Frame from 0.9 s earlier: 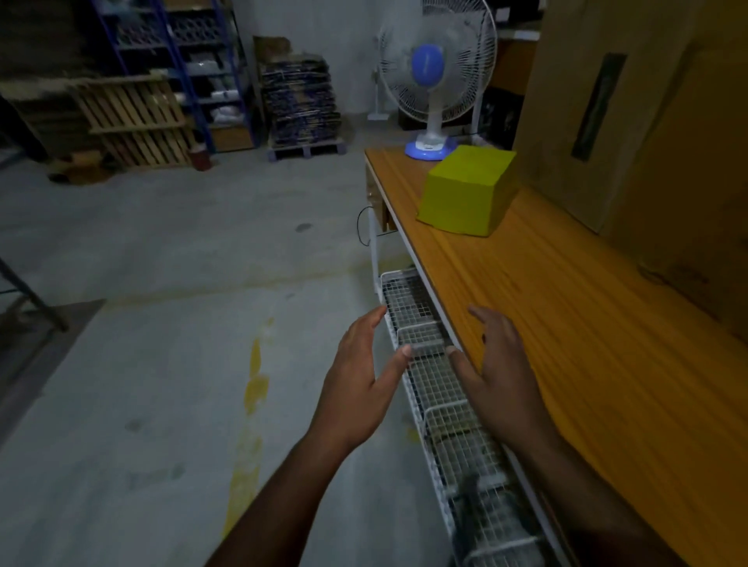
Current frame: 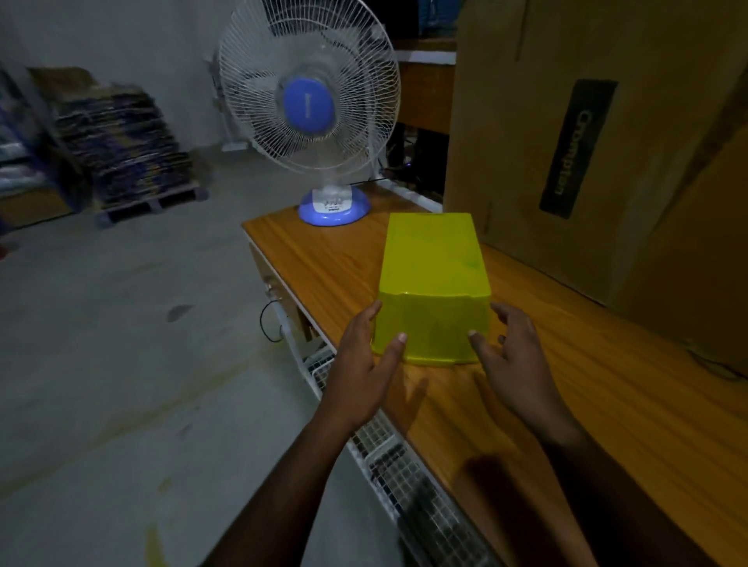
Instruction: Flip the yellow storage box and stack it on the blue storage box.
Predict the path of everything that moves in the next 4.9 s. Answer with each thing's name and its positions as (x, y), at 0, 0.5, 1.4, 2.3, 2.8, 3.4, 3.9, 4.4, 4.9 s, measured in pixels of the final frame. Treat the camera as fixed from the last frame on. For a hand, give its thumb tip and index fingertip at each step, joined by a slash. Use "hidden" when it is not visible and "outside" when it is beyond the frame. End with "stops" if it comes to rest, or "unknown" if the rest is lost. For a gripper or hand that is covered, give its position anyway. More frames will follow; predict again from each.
yellow plastic storage box: (432, 289) (432, 287) (446, 257) (465, 302) (562, 351) outside hidden hidden hidden
left hand: (402, 332)/(380, 296) (400, 273)/(380, 271) (420, 312)/(434, 308) (397, 295)/(414, 266) (474, 321)/(493, 285) outside unknown
right hand: (472, 327)/(491, 301) (464, 280)/(473, 282) (457, 268)/(477, 258) (512, 334)/(543, 321) (581, 432)/(656, 420) unknown

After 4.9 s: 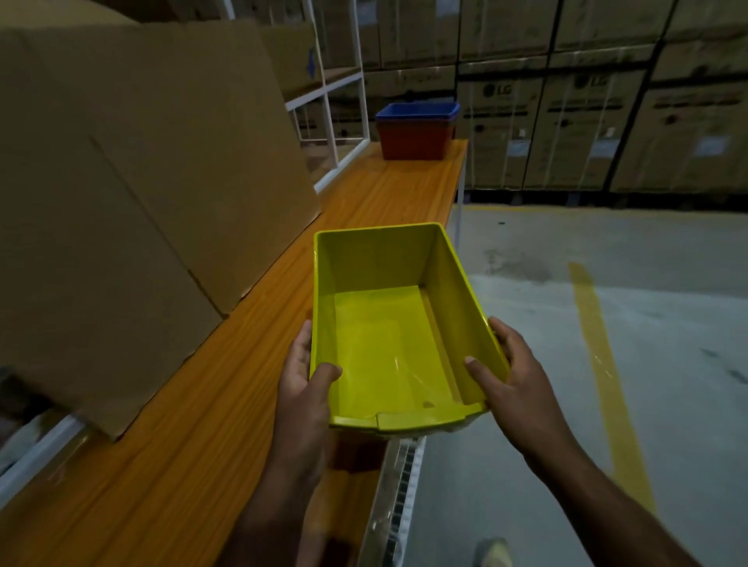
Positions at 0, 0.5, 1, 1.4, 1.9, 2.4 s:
yellow plastic storage box: (395, 330) (460, 185) (469, 120) (466, 81) (467, 59) (448, 67)
left hand: (333, 364)/(312, 317) (423, 206)/(407, 179) (443, 135)/(432, 117) (455, 94)/(440, 78) (464, 67)/(444, 56) (450, 70)/(433, 63)
right hand: (468, 353)/(489, 312) (505, 199)/(517, 178) (503, 131)/(511, 116) (497, 90)/(502, 78) (487, 60)/(485, 52) (462, 65)/(458, 60)

